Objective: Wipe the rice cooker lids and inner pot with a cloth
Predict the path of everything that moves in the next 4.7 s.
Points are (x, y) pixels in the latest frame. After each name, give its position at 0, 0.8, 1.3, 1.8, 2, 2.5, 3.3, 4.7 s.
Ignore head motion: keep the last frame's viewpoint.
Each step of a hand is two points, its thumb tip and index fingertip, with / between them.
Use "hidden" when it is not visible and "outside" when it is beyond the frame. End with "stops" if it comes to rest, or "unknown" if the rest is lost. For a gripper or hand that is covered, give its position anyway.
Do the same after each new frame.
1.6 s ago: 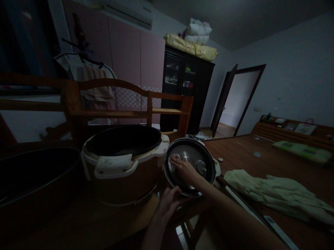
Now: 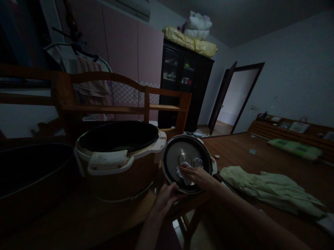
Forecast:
small white wiping cloth: (184, 172) (189, 157) (190, 171) (180, 162) (182, 156) (192, 159) (194, 172) (193, 158)
right hand: (189, 177)/(178, 172) (195, 159)/(188, 156) (194, 175)/(189, 170) (184, 166)/(176, 160) (187, 161)/(180, 154) (197, 163)/(190, 156) (199, 175)/(191, 171) (198, 162)/(191, 155)

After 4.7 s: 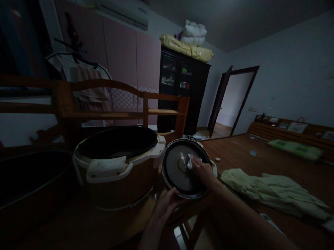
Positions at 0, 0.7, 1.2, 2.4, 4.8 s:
small white wiping cloth: (193, 162) (173, 156) (175, 171) (178, 156) (187, 188)
right hand: (198, 166)/(191, 159) (178, 160)/(171, 152) (180, 178)/(171, 171) (184, 159)/(176, 151) (195, 189)/(190, 190)

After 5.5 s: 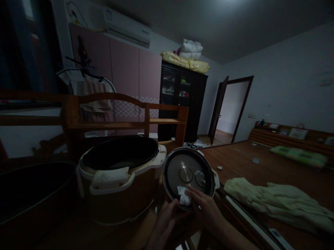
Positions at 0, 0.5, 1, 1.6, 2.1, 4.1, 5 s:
round white rice cooker lid: hidden (189, 178) (189, 176) (189, 174) (190, 174) (211, 192) (207, 200)
small white wiping cloth: (184, 195) (180, 204) (180, 201) (180, 192) (180, 188) (255, 206) (242, 220)
right hand: (193, 201)/(184, 193) (189, 217)/(178, 199) (187, 212)/(179, 195) (189, 196)/(184, 193) (189, 195)/(185, 191) (239, 194)/(230, 187) (235, 204)/(229, 201)

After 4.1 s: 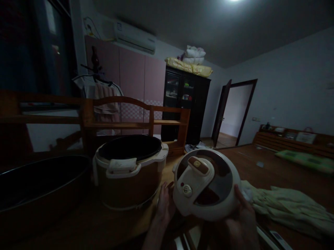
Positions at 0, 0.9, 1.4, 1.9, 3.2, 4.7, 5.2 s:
round white rice cooker lid: (207, 184) (204, 194) (201, 197) (193, 199) (192, 188) (188, 196) (188, 196)
small white wiping cloth: (245, 195) (235, 211) (235, 210) hidden (233, 206) (214, 205) (199, 202)
left hand: (169, 183)/(176, 181) (178, 188)/(173, 179) (178, 189)/(175, 180) (177, 193)/(170, 181) (186, 203)/(177, 178) (217, 236)/(209, 209) (192, 202)/(191, 202)
right hand: (231, 185)/(225, 180) (229, 197)/(225, 195) (227, 198)/(221, 195) (218, 197)/(212, 197) (236, 202)/(233, 204) (215, 214)/(212, 210) (211, 210)/(208, 201)

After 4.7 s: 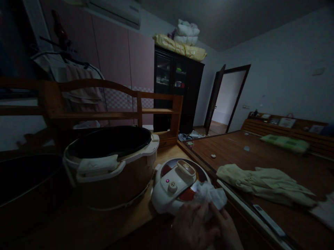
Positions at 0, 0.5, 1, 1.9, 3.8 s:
small white wiping cloth: (209, 197) (193, 196) (183, 194) (201, 193) (174, 156)
left hand: (212, 230)/(204, 202) (186, 197)/(185, 197) (168, 184)/(169, 182) (200, 221)/(206, 216) (165, 199)/(157, 178)
right hand: (210, 206)/(206, 201) (206, 204)/(202, 193) (200, 199)/(200, 188) (213, 202)/(203, 195) (183, 163)/(175, 158)

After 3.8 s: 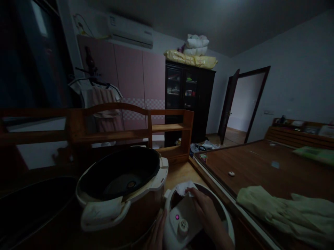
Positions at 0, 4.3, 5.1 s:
small white wiping cloth: (185, 188) (179, 210) (195, 228)
left hand: (175, 241)/(166, 211) outside outside/(162, 218)
right hand: (195, 199)/(186, 190) (195, 233)/(185, 214) outside/(196, 231)

